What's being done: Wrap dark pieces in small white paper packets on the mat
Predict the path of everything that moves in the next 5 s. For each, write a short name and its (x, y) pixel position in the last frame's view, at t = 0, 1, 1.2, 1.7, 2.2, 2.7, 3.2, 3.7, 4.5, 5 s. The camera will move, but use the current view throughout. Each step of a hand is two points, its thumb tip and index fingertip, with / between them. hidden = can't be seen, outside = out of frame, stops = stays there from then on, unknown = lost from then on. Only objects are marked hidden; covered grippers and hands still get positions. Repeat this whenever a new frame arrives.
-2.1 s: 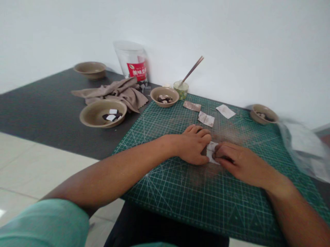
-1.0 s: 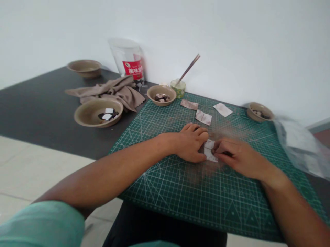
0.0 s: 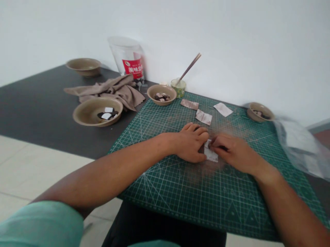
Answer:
small dark round piece: (210, 146) (231, 148) (239, 143) (212, 150) (208, 152) (208, 152) (210, 154) (227, 136) (230, 136) (230, 137)
right hand: (215, 152)/(215, 155) (239, 147)/(237, 147) (245, 137)/(239, 140) (214, 154)/(215, 153) (212, 157)/(207, 158) (212, 158)/(208, 154) (215, 157)/(211, 151) (231, 139)/(230, 132) (247, 135)/(241, 128) (234, 140)/(230, 138)

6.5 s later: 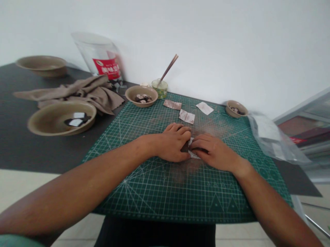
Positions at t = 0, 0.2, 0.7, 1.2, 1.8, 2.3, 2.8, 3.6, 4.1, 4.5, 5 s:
small dark round piece: (191, 149) (191, 148) (191, 147) (196, 153) (194, 143) (197, 150) (190, 149) (192, 144) (198, 152) (197, 155) (193, 145)
right hand: (194, 152)/(188, 153) (195, 151)/(189, 153) (195, 151)/(190, 153) (197, 153)/(196, 156) (198, 147)/(195, 151) (198, 151)/(195, 155) (196, 150)/(193, 154) (198, 148)/(194, 150) (199, 153)/(198, 156) (200, 156)/(198, 159) (199, 148)/(197, 150)

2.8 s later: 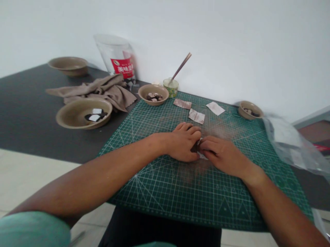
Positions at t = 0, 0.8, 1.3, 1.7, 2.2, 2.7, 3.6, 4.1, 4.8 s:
small dark round piece: (200, 149) (201, 144) (207, 153) (207, 155) (202, 145) (207, 152) (202, 143) (209, 149) (206, 142)
right hand: (206, 151)/(202, 154) (207, 148)/(204, 150) (209, 154)/(207, 157) (209, 156)/(208, 160) (209, 149)/(207, 151) (208, 153)/(206, 156) (208, 147)/(205, 150) (209, 152)/(207, 154) (209, 146)/(208, 149)

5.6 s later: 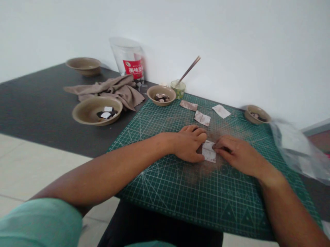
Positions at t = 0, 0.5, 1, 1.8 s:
small dark round piece: (214, 148) (206, 152) (210, 143) (213, 149)

